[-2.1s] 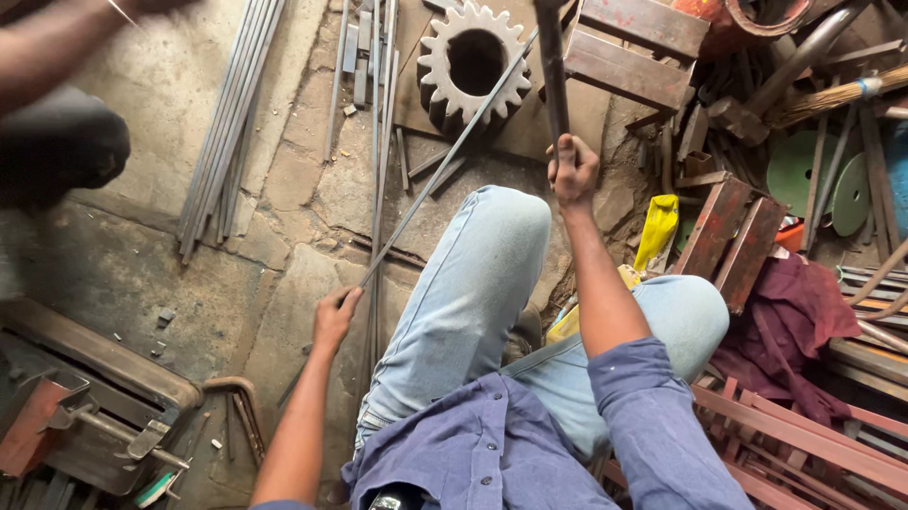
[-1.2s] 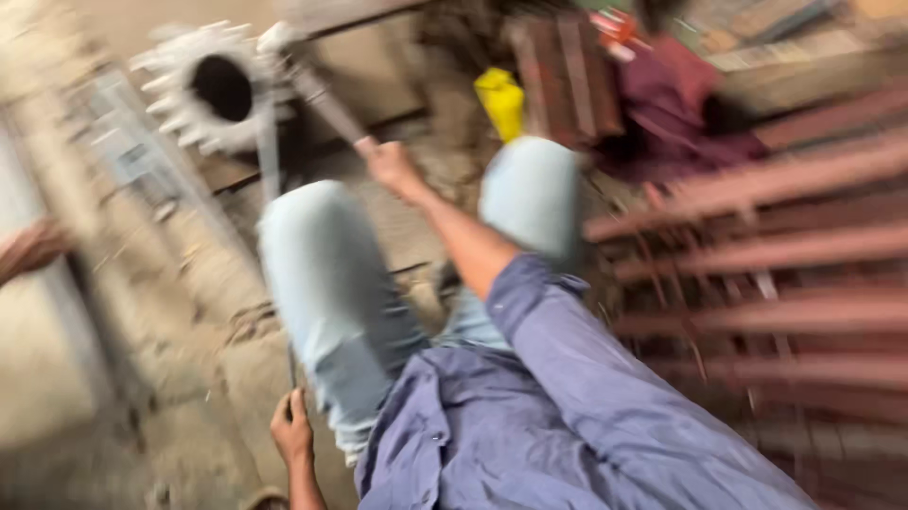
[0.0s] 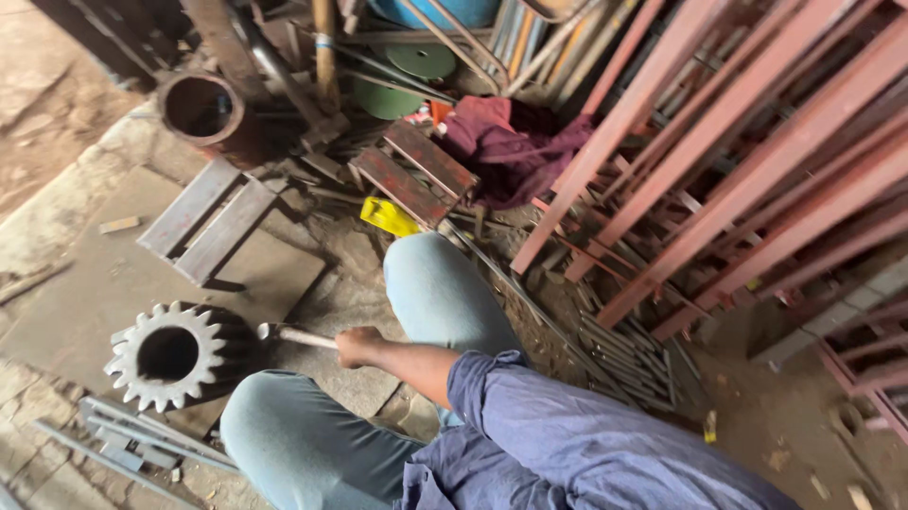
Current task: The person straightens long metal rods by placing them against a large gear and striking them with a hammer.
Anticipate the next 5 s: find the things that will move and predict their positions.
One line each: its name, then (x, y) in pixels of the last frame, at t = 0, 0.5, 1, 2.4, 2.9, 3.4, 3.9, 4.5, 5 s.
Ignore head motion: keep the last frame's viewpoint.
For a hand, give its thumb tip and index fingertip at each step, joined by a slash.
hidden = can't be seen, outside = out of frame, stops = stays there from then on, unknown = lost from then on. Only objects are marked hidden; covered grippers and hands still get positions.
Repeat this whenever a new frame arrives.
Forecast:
hammer: (302, 337) (336, 302) (333, 299) hidden hidden hidden (327, 300) (261, 285) (298, 283)
long thin metal rod: hidden (122, 285) (219, 335) (174, 261) (158, 258) (152, 268) (232, 301) (260, 323) (214, 347)
left hand: (104, 378)/(98, 373) (69, 484)/(95, 439) (301, 469)/(309, 464) (232, 294)/(249, 269) (181, 272)/(225, 255) (172, 277)/(204, 262) (283, 368)/(304, 372) (319, 406)/(337, 405) (256, 392)/(282, 387)
right hand: (345, 357)/(345, 349) (370, 323)/(377, 314) (365, 314)/(374, 303) (355, 310)/(369, 297) (359, 316)/(372, 301) (396, 325)/(393, 319) (379, 324)/(392, 324) (303, 294)/(303, 272) (341, 297)/(343, 287)

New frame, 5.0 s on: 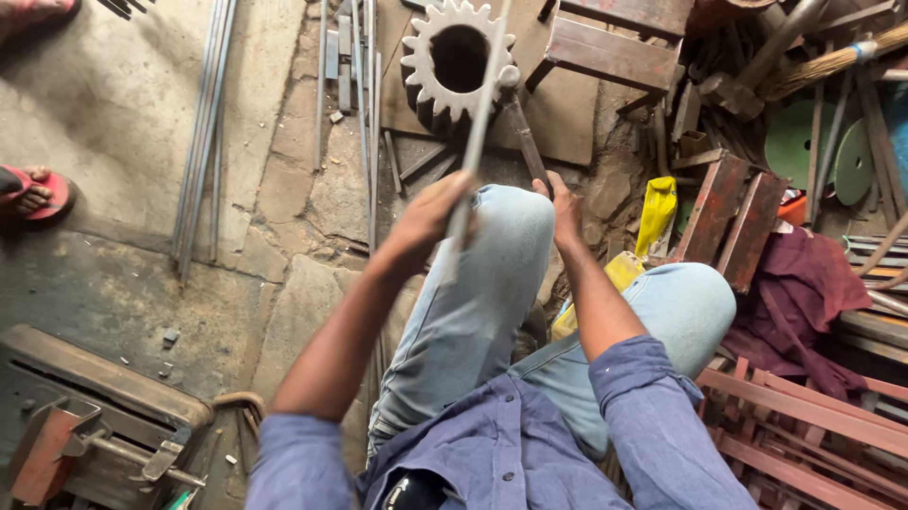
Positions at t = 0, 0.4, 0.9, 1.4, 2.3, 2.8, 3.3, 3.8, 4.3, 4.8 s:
hammer: (525, 130) (513, 107) (525, 144) (555, 84) (537, 65) (551, 123) (516, 168) (514, 155) stops
long thin metal rod: (482, 113) (596, 73) (508, 92) (430, 136) (389, 222) (374, 155) (327, 121) (393, 46) (383, 48) (382, 55)
left hand: (461, 181)/(472, 199) (582, 80)/(625, 92) (503, 45)/(530, 60) (381, 239)/(379, 250) (351, 294)/(343, 295) (372, 218)/(361, 201) (352, 193)/(362, 194) (381, 66)/(423, 35) (351, 55)/(405, 67) (358, 66)/(413, 77)
right hand: (536, 181)/(541, 174) (538, 189)/(539, 177) (534, 179)/(529, 204) (559, 147)/(547, 170) (538, 111)/(540, 139) (568, 161)/(554, 189) (518, 224)/(522, 231) (523, 217)/(522, 222) stops

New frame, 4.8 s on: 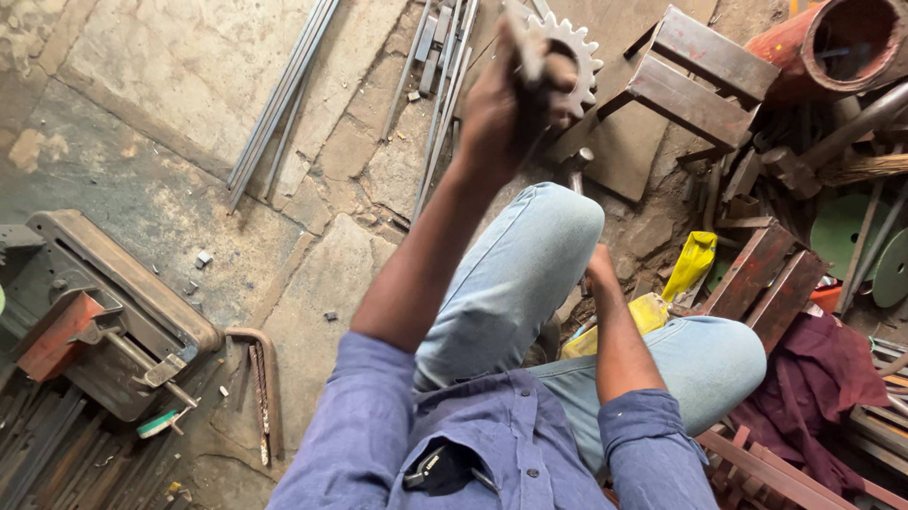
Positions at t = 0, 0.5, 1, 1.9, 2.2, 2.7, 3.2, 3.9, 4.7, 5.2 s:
hammer: (576, 177) (579, 181) (602, 171) (585, 138) (589, 149) (582, 107) (576, 124) (587, 106) (627, 106) (578, 99)
long thin metal rod: (522, 35) (423, 90) (538, 47) (541, 59) (538, 77) (696, 42) (729, 37) (720, 30) (475, 136) (423, 173)
left hand: (497, 38)/(542, 62) (393, 210)/(395, 227) (478, 157)/(475, 178) (490, 144)/(486, 160) (465, 184)/(459, 205) (665, 106)/(699, 115) (702, 57)/(731, 88) (693, 61)/(729, 89) (395, 230)/(390, 227) (355, 259)/(352, 256)
right hand: (572, 238)/(567, 245) (570, 236)/(564, 243) (589, 220)/(580, 234) (586, 183)/(584, 205) (594, 192)/(592, 216) (578, 206)/(586, 222) (578, 217)/(575, 220) (575, 219)/(580, 220) (620, 164)/(600, 183) (573, 147)/(577, 163)

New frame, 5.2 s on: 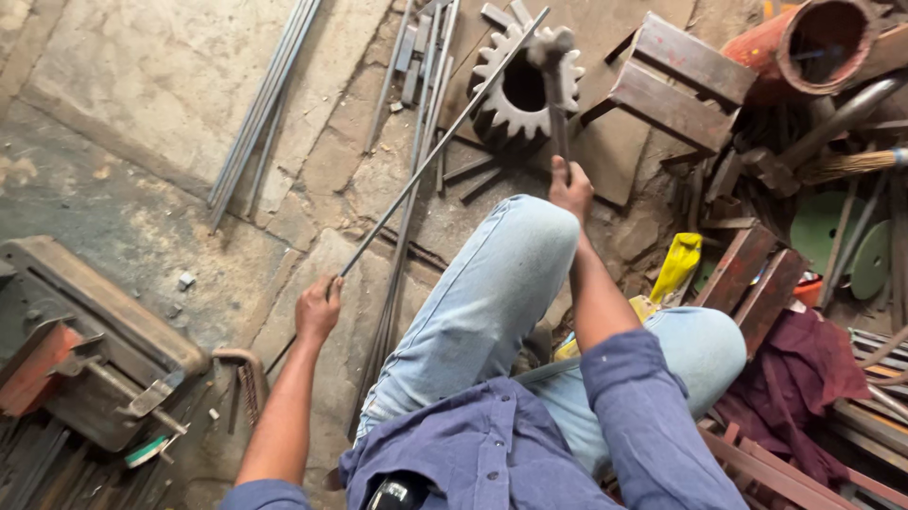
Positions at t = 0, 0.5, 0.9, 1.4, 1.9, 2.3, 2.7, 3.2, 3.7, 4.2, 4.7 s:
hammer: (556, 111) (566, 161) (569, 162) (566, 161) (566, 162) (565, 157) (558, 131) (561, 159) (562, 132) (630, 135) (571, 117)
long thin metal rod: (404, 191) (303, 145) (300, 127) stops
long thin metal rod: (404, 234) (404, 234) (402, 227) (394, 224) (441, 144) (511, 82) (628, 99) (703, 85) (626, 102) (520, 107) (516, 112)
left hand: (340, 279)/(337, 276) (294, 197)/(271, 180) (411, 236)/(391, 229) (384, 248)/(376, 246) (451, 121)/(437, 89) (464, 170)/(470, 170) (610, 156)/(647, 135) (697, 118)/(731, 179) (606, 141)/(629, 174) (471, 171)/(462, 177) (483, 161)/(474, 165)
right hand: (554, 158)/(559, 174) (571, 203)/(574, 224) (572, 205)/(574, 226) (568, 206)/(571, 227) (568, 207)/(568, 228) (567, 205)/(567, 228) (566, 215)/(564, 219) (575, 218)/(573, 214) (571, 208)/(559, 226) (631, 181)/(599, 202) (582, 155)/(583, 176)

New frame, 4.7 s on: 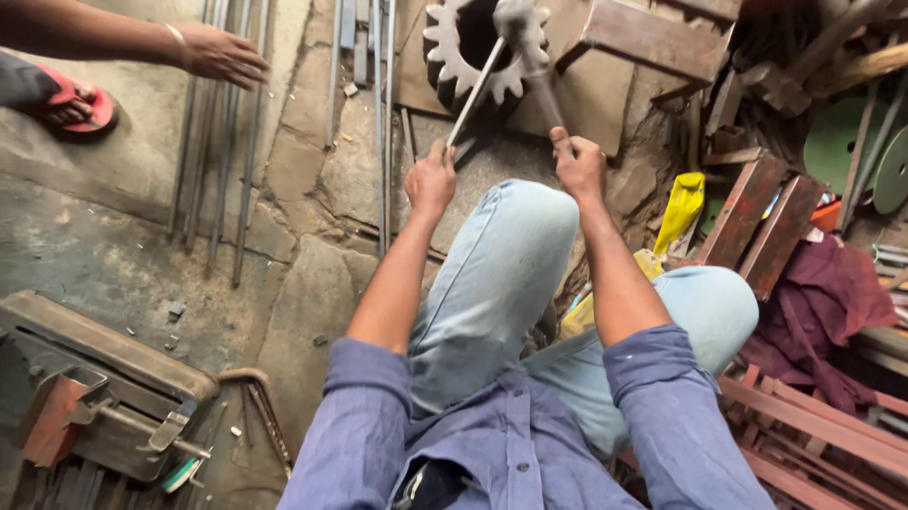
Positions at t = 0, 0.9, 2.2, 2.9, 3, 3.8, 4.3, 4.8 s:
hammer: (539, 82) (543, 119) (537, 124) (634, 68) (607, 59) (534, 92) (539, 107) (556, 133)
long thin metal rod: (478, 85) (482, 82) (688, 60) (475, 121) (476, 117) (580, 120) (672, 115) (538, 130)
left hand: (452, 144)/(445, 149) (426, 190)/(425, 200) (693, 56)/(705, 129) (420, 230)/(423, 238) (417, 238)/(419, 245) (559, 125)/(585, 147) (661, 127)/(693, 158) (526, 55)/(566, 61)
right hand: (557, 124)/(562, 145) (547, 170)/(558, 186) (565, 175)/(552, 202) (617, 131)/(594, 141) (595, 119)/(580, 125) (567, 178)/(553, 175) (605, 176)/(605, 164) (565, 173)/(549, 200)

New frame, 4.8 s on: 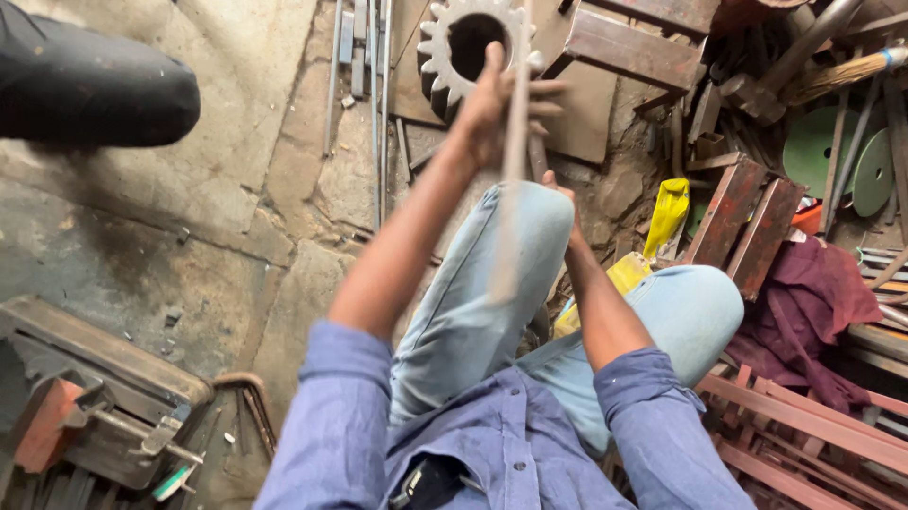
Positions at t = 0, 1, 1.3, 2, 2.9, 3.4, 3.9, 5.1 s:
hammer: (538, 142) (607, 26) (560, 47) (557, 14) (539, 100) (536, 102) (526, 44) (531, 93)
long thin metal rod: (516, 135) (378, 196) (358, 214) (358, 219) (428, 120) (509, 8) outside (599, 49)
left hand: (502, 64)/(540, 70) (352, 235)/(347, 233) (338, 246)/(327, 242) (339, 239)/(334, 250) unknown
right hand: (547, 179)/(534, 206) (598, 62)/(574, 88) (559, 77)/(557, 121) (551, 75)/(550, 104) (546, 143)/(558, 157) (545, 147)/(558, 160) (540, 155)/(556, 159) (538, 138)/(556, 154)

